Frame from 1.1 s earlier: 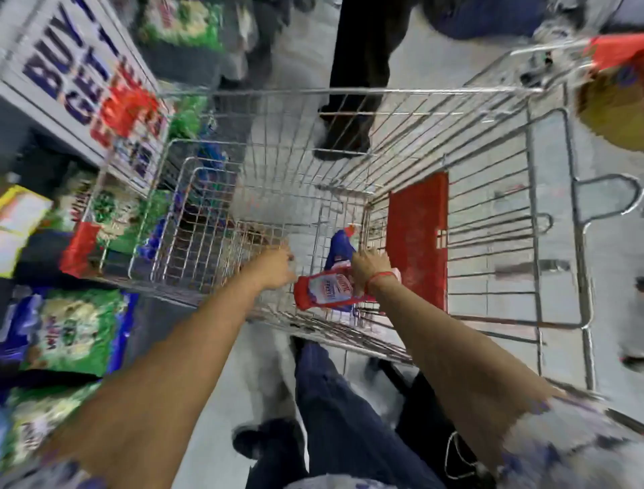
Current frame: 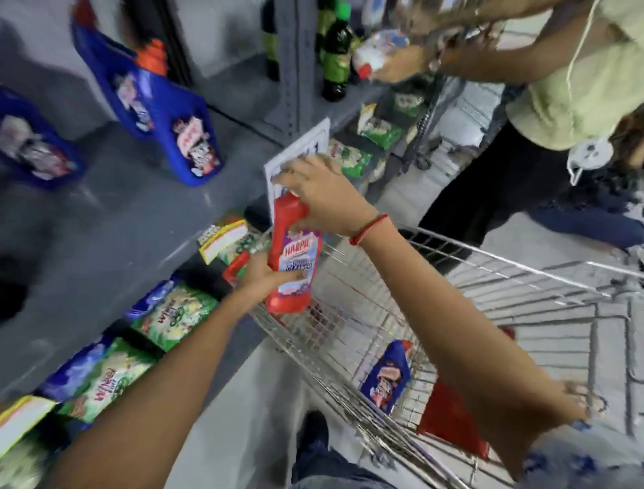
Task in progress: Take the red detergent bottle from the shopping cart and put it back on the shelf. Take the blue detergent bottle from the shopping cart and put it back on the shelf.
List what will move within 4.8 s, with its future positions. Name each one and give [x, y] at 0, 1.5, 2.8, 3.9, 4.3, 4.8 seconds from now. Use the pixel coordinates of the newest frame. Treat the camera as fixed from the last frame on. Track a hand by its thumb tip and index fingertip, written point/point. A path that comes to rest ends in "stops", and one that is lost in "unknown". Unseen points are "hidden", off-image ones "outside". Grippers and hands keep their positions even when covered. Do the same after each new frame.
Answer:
red detergent bottle with white cap: [295, 254] hidden hidden hidden hidden outside
blue detergent bottle with orange cap: [387, 376] hidden [388, 371] [371, 303] [294, 224] [66, 186]
left hand: [307, 279]/[300, 261] outside [356, 298]/[351, 292] [364, 284]/[365, 295] [290, 205]/[296, 214] [32, 168]/[38, 168]
right hand: [293, 228]/[276, 180] outside [396, 389]/[392, 387] [364, 324]/[376, 311] [293, 265]/[297, 238] [106, 239]/[90, 188]

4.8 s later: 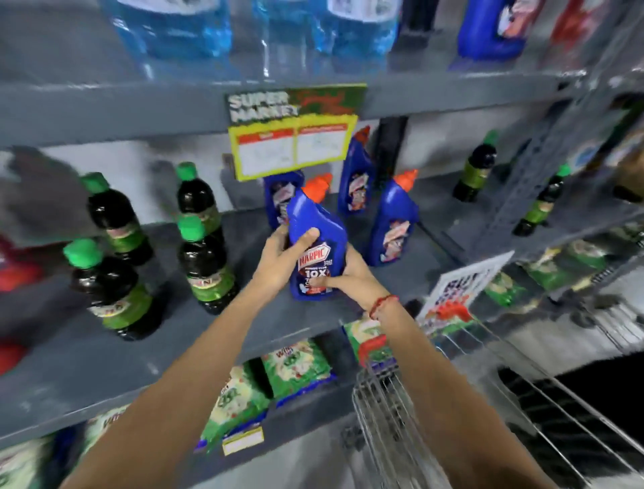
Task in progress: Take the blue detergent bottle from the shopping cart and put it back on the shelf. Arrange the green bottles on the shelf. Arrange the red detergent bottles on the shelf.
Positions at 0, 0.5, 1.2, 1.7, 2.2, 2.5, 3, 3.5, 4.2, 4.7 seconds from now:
red detergent bottle with white cap: [8, 356] [8, 356] [8, 356] [8, 356] [8, 356] [8, 356] [8, 356] [8, 356] [8, 356] outside
dark bottle with green cap and label: [206, 267] [206, 267] [206, 267] [206, 267] [206, 267] [206, 267] [207, 267] [204, 269] [194, 271] [194, 271]
left hand: [316, 233]/[314, 231] [315, 278]/[298, 262] [323, 287]/[306, 266] [322, 287]/[309, 265] [276, 313]/[270, 296] [171, 328]/[153, 331] [146, 327]/[106, 308] [141, 333]/[104, 313] outside outside
right hand: [315, 287]/[320, 248] [315, 287]/[325, 256] [363, 254]/[407, 235] [363, 255]/[405, 237] [313, 302]/[331, 282] [213, 325]/[241, 286] [197, 309]/[226, 284] [189, 317]/[229, 280] outside outside

